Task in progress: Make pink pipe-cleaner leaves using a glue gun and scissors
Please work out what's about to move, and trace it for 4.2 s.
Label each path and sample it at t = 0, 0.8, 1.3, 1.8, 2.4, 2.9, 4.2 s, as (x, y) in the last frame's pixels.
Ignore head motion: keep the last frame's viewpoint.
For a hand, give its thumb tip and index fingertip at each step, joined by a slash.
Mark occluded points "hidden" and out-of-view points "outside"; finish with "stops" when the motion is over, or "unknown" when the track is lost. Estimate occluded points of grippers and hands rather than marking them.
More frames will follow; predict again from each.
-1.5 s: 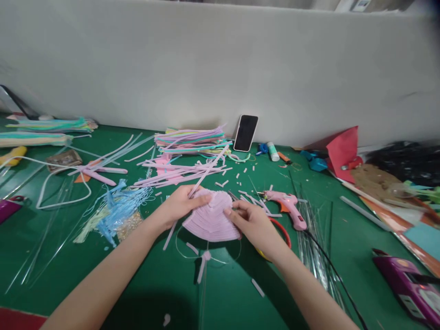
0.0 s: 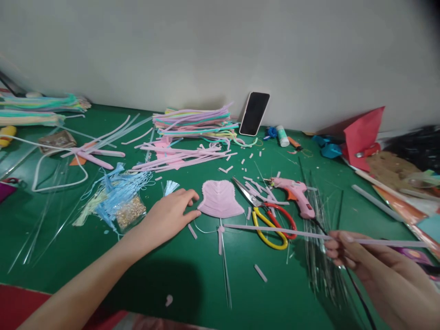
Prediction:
pink pipe-cleaner leaf on wire frame: (220, 202) (220, 202) (217, 198) (216, 195) (213, 195) (213, 195) (204, 189)
pink pipe cleaner: (330, 237) (272, 226) (253, 219) (235, 216) (215, 211) stops
left hand: (201, 211)/(200, 205) (203, 217)/(199, 219) (207, 212)/(206, 213) (197, 195)/(199, 187) (160, 180)/(172, 178) (200, 189)/(207, 168) (224, 187)/(236, 162)
right hand: (337, 236)/(333, 237) (282, 223)/(276, 226) (267, 221)/(264, 224) (245, 213)/(243, 213) (229, 211)/(224, 213) (231, 203)/(230, 187) (218, 188)/(220, 188)

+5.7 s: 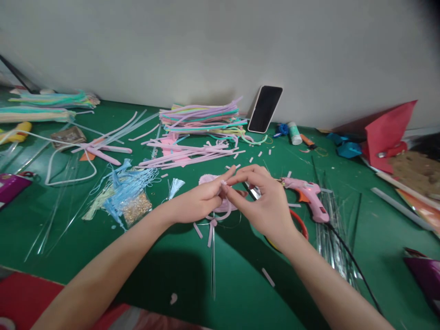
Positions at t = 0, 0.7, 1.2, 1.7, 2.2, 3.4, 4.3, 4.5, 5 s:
pink pipe cleaner: (221, 215) (211, 203) (215, 196) (213, 204) stops
left hand: (229, 198)/(249, 178) (212, 216)/(219, 206) (219, 207)/(229, 203) (224, 191)/(222, 197) (227, 197)/(224, 197) (227, 203)/(227, 189) (217, 210)/(210, 200) (215, 213)/(204, 206) (214, 207)/(208, 204)
right hand: (226, 186)/(225, 187) (228, 186)/(227, 186) (227, 185)/(227, 185) (234, 180)/(236, 182) (238, 181)/(239, 184) (237, 186)/(242, 193) (230, 194)/(230, 196) (232, 193)/(233, 194) (217, 210)/(216, 206)

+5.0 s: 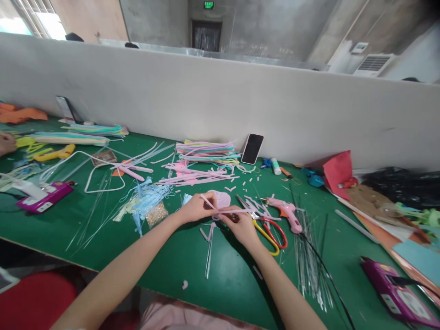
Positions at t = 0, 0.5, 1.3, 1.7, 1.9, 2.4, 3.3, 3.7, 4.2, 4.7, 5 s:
pink pipe cleaner: (219, 213) (212, 219) (218, 213) (221, 215) (221, 213) (220, 213) (222, 215) (223, 217) (222, 217) (222, 217) (226, 219)
left hand: (219, 213)/(215, 210) (216, 214)/(213, 212) (216, 215)/(209, 212) (219, 220)/(215, 213) (221, 219)/(222, 208) (221, 219)/(220, 208) (217, 219)/(213, 217) (219, 218)/(215, 218) (212, 216)/(209, 220) (212, 217)/(203, 219) (211, 218)/(204, 218)
right hand: (221, 215)/(220, 213) (218, 221)/(219, 208) (222, 207)/(225, 213) (227, 207)/(230, 213) (225, 208)/(228, 213) (223, 209)/(226, 214) (226, 211)/(229, 215) (223, 215)/(222, 218) (230, 221)/(227, 224) (231, 220)/(230, 224) (233, 222)/(234, 225)

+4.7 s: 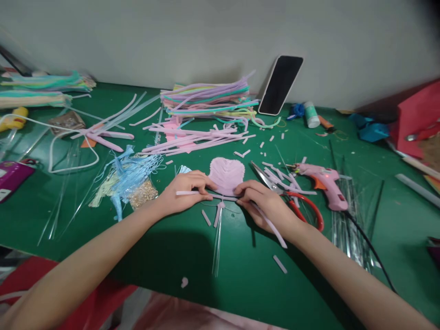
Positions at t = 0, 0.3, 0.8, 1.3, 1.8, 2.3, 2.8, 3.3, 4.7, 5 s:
pink pipe-cleaner leaf on wire frame: (226, 178) (227, 180) (234, 186) stops
pink pipe cleaner: (228, 198) (234, 201) (243, 209) (241, 209) (237, 210) (239, 209) stops
pink pipe cleaner: hidden hidden hidden hidden hidden hidden hidden (203, 142) (349, 212) (333, 206)
left hand: (213, 198)/(201, 201) (212, 200)/(203, 201) (202, 196)/(199, 198) (191, 197)/(189, 201) (182, 196)/(180, 200) (182, 197)/(178, 200) (187, 157)/(186, 156) (193, 144)/(194, 151) (230, 201)/(238, 193) (217, 211)/(217, 207)
right hand: (241, 200)/(240, 206) (245, 203)/(246, 209) (269, 215)/(271, 221) (291, 221)/(289, 227) (296, 225)/(296, 227) (302, 226)/(301, 228) (327, 221)/(311, 213) (291, 218)/(279, 214) (276, 209)/(267, 213) (270, 208)/(263, 212)

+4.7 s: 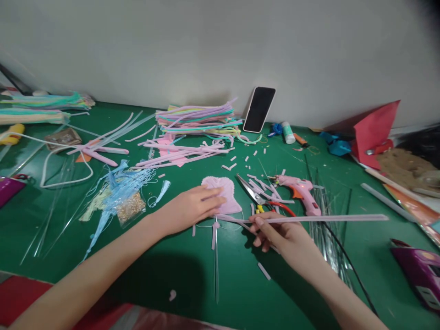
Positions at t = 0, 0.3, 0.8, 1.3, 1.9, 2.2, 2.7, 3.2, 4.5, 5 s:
pink pipe-cleaner leaf on wire frame: (220, 197) (220, 197) (218, 194) (215, 195) (214, 195) (214, 195) (213, 191) (211, 189) (218, 191) (218, 191)
pink pipe cleaner: (227, 218) (227, 218) (227, 218) (227, 218) (227, 218) (227, 218) (221, 214) stops
pink pipe cleaner: (313, 218) (302, 213) (298, 221) (252, 229) (248, 226) (247, 225) (239, 221) (232, 218) (222, 198) (216, 199)
left hand: (217, 212)/(225, 204) (206, 221)/(205, 218) (198, 212)/(206, 207) (190, 214)/(200, 205) (181, 210)/(176, 211) (185, 209)/(181, 215) (198, 209)/(199, 194) (195, 204)/(202, 199) (218, 208)/(214, 208) (224, 199)/(219, 217)
right hand: (255, 218)/(250, 222) (252, 217)/(247, 221) (267, 221)/(263, 212) (260, 230)/(256, 234) (259, 228)/(256, 229) (259, 225)/(254, 228) (247, 222)/(244, 227) (235, 216)/(234, 222) (226, 209)/(216, 193) (231, 212)/(214, 197)

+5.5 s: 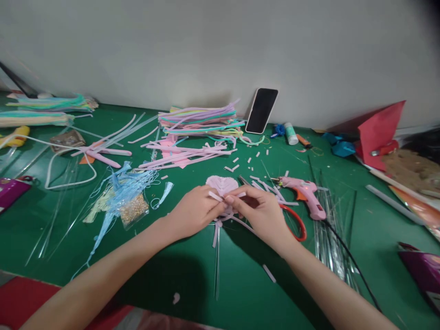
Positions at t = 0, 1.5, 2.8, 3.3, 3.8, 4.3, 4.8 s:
pink pipe-cleaner leaf on wire frame: (222, 191) (222, 195) (219, 193) (217, 195) (218, 193) (217, 196) (215, 198)
pink pipe cleaner: (224, 201) (223, 213) (208, 211) (199, 215) (210, 214) (210, 217) (209, 218)
left hand: (230, 204)/(228, 213) (227, 206)/(231, 210) (215, 218)/(220, 216) (206, 218)/(214, 220) (201, 218)/(204, 211) (210, 221)/(210, 215) (201, 217)/(200, 217)
right hand: (226, 198)/(224, 199) (243, 216)/(233, 215) (218, 212)/(218, 213) (212, 221)/(211, 219) (214, 216)/(212, 218) (217, 219)/(211, 219) (221, 220)/(219, 225)

